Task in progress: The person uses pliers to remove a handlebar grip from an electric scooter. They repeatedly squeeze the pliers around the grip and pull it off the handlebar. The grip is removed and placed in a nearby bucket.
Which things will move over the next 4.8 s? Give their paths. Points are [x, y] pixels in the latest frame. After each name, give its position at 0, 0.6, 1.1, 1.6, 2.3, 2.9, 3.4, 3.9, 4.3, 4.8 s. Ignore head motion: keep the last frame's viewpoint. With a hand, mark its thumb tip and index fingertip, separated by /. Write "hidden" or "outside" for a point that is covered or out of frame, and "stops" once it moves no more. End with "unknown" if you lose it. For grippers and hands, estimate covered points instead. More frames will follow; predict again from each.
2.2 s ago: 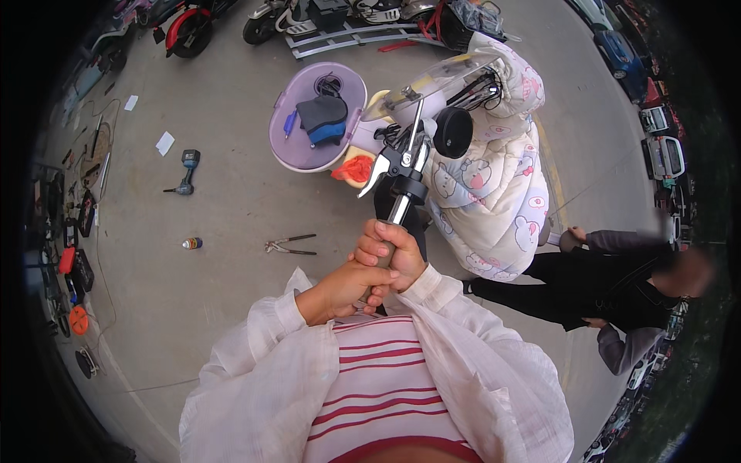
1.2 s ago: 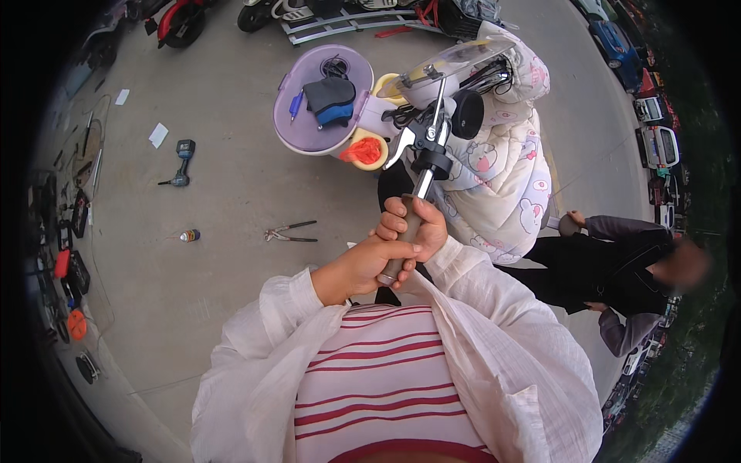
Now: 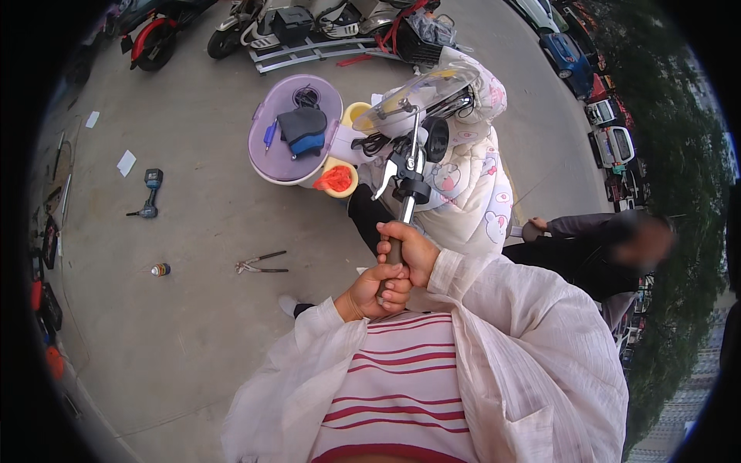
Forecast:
grey-brown rubber handlebar grip: [393, 260] [391, 257] [380, 247] [391, 262] [390, 257] [384, 259] [389, 264] [390, 258] [381, 254] [391, 266]
left hand: [398, 263]/[392, 276] [401, 259]/[399, 271] [400, 262]/[386, 270] [407, 265]/[395, 279] [402, 257]/[401, 271] [395, 272]/[384, 287] [390, 265]/[390, 280] [401, 263]/[401, 274] [402, 267]/[386, 260] [405, 273]/[395, 283]
right hand: [380, 226]/[387, 237] [391, 214]/[385, 232] [407, 226]/[390, 237] [388, 220]/[393, 237] [385, 216]/[384, 234] [392, 224]/[387, 240] [378, 226]/[383, 238] [393, 218]/[387, 233] [405, 236]/[385, 241] [391, 225]/[394, 242]

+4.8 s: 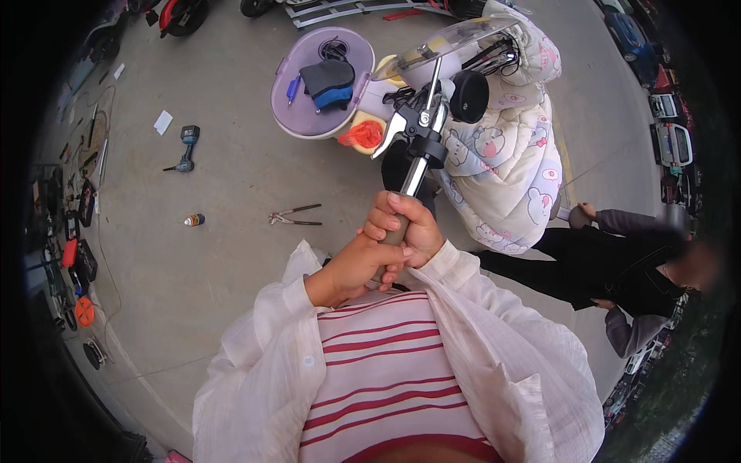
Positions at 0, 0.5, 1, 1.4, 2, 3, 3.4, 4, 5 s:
grey-brown rubber handlebar grip: [390, 241] [388, 238] [391, 234] [378, 233] [386, 242] [376, 238] [382, 241] [380, 245] [370, 233]
left hand: [407, 250]/[394, 261] [388, 239]/[393, 249] [409, 243]/[406, 252] [397, 248]/[380, 251] [395, 243]/[388, 257] [395, 257]/[378, 264] [390, 252]/[384, 262] [382, 253]/[387, 264] [374, 234]/[381, 246]
right hand: [393, 194]/[398, 213] [383, 193]/[385, 210] [397, 186]/[388, 204] [407, 205]/[389, 217] [381, 195]/[387, 212] [400, 206]/[386, 220] [379, 195]/[383, 213] [376, 202]/[377, 220] [375, 192]/[370, 207]

